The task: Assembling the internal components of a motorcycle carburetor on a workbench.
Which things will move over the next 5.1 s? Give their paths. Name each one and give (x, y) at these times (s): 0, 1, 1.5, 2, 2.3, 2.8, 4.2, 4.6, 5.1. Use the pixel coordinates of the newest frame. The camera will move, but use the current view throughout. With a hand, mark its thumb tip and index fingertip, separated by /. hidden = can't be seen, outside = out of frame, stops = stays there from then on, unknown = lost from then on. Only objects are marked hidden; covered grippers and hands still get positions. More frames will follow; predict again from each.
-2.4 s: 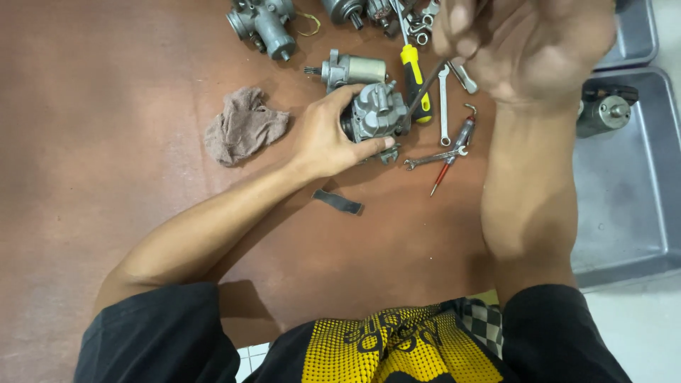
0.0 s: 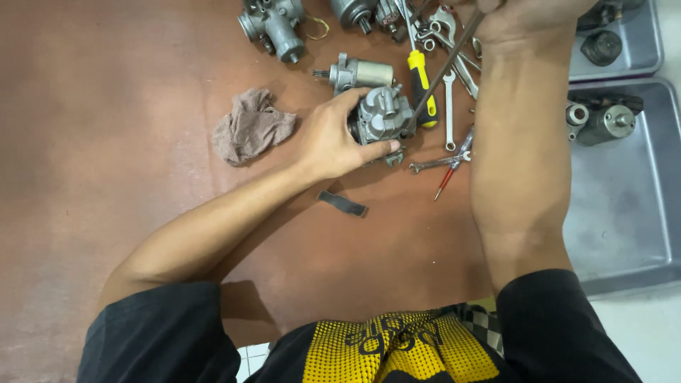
long screwdriver with red and black handle: (460, 44) hidden hidden (486, 68) (447, 77) (466, 118) stops
left hand: (391, 147)/(374, 93) (390, 150)/(373, 95) (387, 143)/(372, 93) (389, 136)/(375, 87) (389, 138)/(373, 87) (386, 140)/(369, 85) (378, 161)/(377, 77) (377, 161)/(373, 72) (385, 157)/(363, 74)

